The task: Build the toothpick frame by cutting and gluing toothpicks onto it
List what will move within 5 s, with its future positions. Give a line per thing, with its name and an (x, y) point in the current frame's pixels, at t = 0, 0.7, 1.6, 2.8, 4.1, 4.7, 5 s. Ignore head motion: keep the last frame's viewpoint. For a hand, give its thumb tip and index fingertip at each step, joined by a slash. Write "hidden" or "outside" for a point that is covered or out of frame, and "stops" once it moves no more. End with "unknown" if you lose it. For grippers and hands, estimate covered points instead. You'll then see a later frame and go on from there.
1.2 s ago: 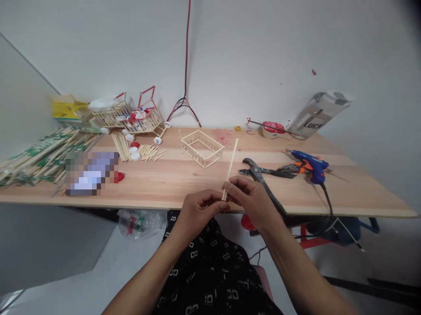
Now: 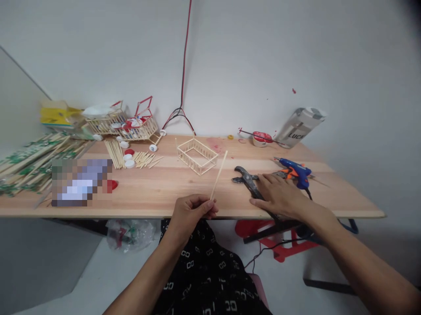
long wooden stick: (219, 175) (220, 171) (244, 179) (249, 182) stops
black cutting pliers: (251, 184) (250, 195) (255, 204) (261, 204) stops
left hand: (216, 201)/(216, 205) (217, 197)/(217, 201) (236, 205)/(235, 208) (240, 205)/(240, 208) stops
right hand: (253, 198)/(258, 180) (259, 208)/(251, 210) (261, 222)/(256, 224) (262, 219)/(260, 223) (261, 218)/(259, 221) (263, 220)/(257, 219) (264, 219)/(259, 223)

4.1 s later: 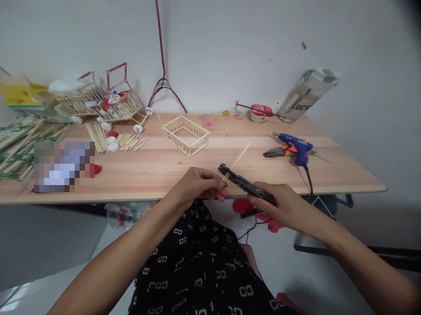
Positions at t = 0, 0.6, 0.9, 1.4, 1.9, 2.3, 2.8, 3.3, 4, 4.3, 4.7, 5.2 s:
long wooden stick: (237, 162) (238, 164) (239, 162) (239, 161) (238, 163) (238, 164) (237, 164) (240, 158) (246, 152) (242, 152) (230, 152) (228, 152)
black cutting pliers: (245, 184) (245, 184) (245, 185) (244, 184) (244, 185) (245, 185) (244, 184) (245, 181) (248, 178) (246, 175) (235, 168) (234, 167)
left hand: (228, 184)/(227, 187) (228, 185)/(228, 187) (228, 184)/(228, 187) (229, 185)/(227, 187) (226, 184)/(226, 187) (227, 185)/(226, 188) (227, 186)/(227, 189) (229, 181)/(228, 184) (231, 176)/(230, 181) (230, 172)/(229, 176) (221, 171)/(221, 174) (220, 170)/(220, 174)
right hand: (249, 198)/(248, 200) (251, 199)/(246, 199) (251, 199)/(247, 202) (250, 198)/(252, 206) (250, 198)/(248, 205) (249, 198)/(248, 204) (250, 198)/(244, 199) (250, 195)/(257, 200) (249, 190)/(257, 198) (248, 183)/(255, 196) (237, 173)/(253, 189) (235, 172)/(251, 185)

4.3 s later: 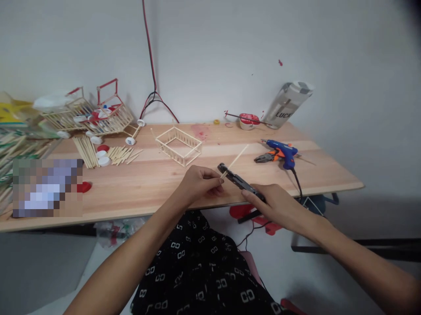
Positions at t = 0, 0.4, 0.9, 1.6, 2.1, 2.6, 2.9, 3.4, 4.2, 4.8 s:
long wooden stick: (235, 161) (224, 162) (221, 161) (222, 160) (226, 156) (224, 153) (221, 156) (219, 148) (203, 153) hidden
black cutting pliers: (240, 183) (225, 177) (223, 175) (223, 175) (231, 167) (227, 168) (223, 170) (222, 170) (223, 143) (199, 143)
short wooden stick piece: hidden hidden hidden hidden hidden (209, 166) hidden hidden hidden (199, 166)
left hand: (225, 181)/(224, 186) (216, 180)/(216, 183) (215, 179)/(215, 183) (215, 178)/(215, 183) (212, 179)/(213, 179) (213, 172)/(212, 173) (210, 174)/(212, 179) (209, 176)/(212, 182) (209, 171)/(207, 178) (204, 170)/(204, 177)
right hand: (242, 191)/(250, 203) (231, 182)/(248, 196) (230, 181)/(246, 192) (230, 181)/(242, 194) (237, 173)/(249, 187) (232, 175)/(247, 189) (226, 175)/(244, 191) (225, 174)/(242, 190) (219, 147)/(235, 153) (210, 161)/(208, 162)

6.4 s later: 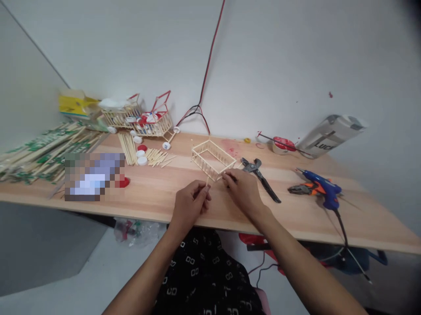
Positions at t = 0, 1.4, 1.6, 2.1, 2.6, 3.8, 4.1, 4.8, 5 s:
short wooden stick piece: (207, 182) (185, 171) stops
short wooden stick piece: (224, 174) hidden hidden hidden hidden (245, 156) (237, 163) stops
left hand: (210, 188)/(211, 192) (193, 155)/(191, 153) (194, 161)/(192, 158) (210, 187)/(215, 178) (195, 153)/(200, 142) (210, 168)/(213, 167) (212, 169)/(215, 168) stops
right hand: (225, 175)/(223, 179) (230, 162)/(232, 171) (233, 153)/(231, 161) (226, 136)/(224, 147) (222, 134)/(223, 142) (238, 158)/(236, 159) (228, 165)/(227, 165) (228, 166)/(227, 169) (228, 166)/(227, 170)

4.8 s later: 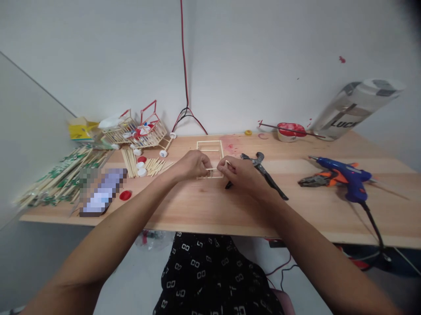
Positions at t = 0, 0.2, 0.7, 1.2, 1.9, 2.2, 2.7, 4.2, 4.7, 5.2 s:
short wooden stick piece: (228, 164) (228, 163) (227, 163) (228, 163) (228, 164) (228, 164) (228, 164) hidden (231, 190) (237, 199)
left hand: (207, 173)/(211, 174) (208, 173)/(211, 174) (210, 174)/(210, 175) (206, 155)/(210, 159) (211, 170)/(212, 171) (211, 170)/(212, 171) (208, 171)/(211, 173) (245, 204)/(248, 200) (232, 194)/(233, 198) (238, 200)/(239, 206)
right hand: (221, 167)/(221, 171) (221, 167)/(221, 172) (220, 168)/(221, 172) (220, 167)/(221, 172) (220, 167)/(220, 171) (220, 168)/(220, 172) (220, 167)/(220, 172) (243, 196)/(230, 183) unknown

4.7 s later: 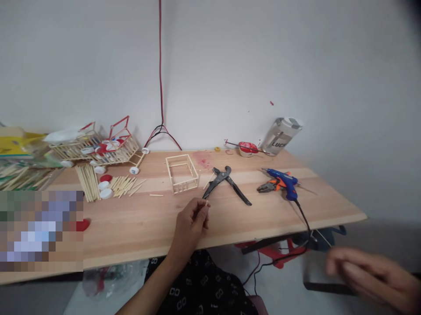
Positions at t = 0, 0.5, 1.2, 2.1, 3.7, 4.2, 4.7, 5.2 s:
black cutting pliers: (223, 178) (223, 178) (223, 178) (223, 178) (223, 178) (228, 174) (236, 159) (230, 165)
blue hot glue gun: (285, 182) (285, 182) (285, 182) (285, 182) hidden (314, 169) (309, 164) (246, 142)
short wooden stick piece: (207, 203) (212, 211) hidden hidden (201, 210) (202, 191) (204, 171) (206, 148)
left hand: (207, 207)/(209, 210) (213, 212)/(214, 218) (187, 210)/(191, 204) (190, 219)/(198, 214) (197, 213)/(201, 213) (215, 194)/(220, 199) (231, 175)/(234, 177) (204, 152)/(204, 157)

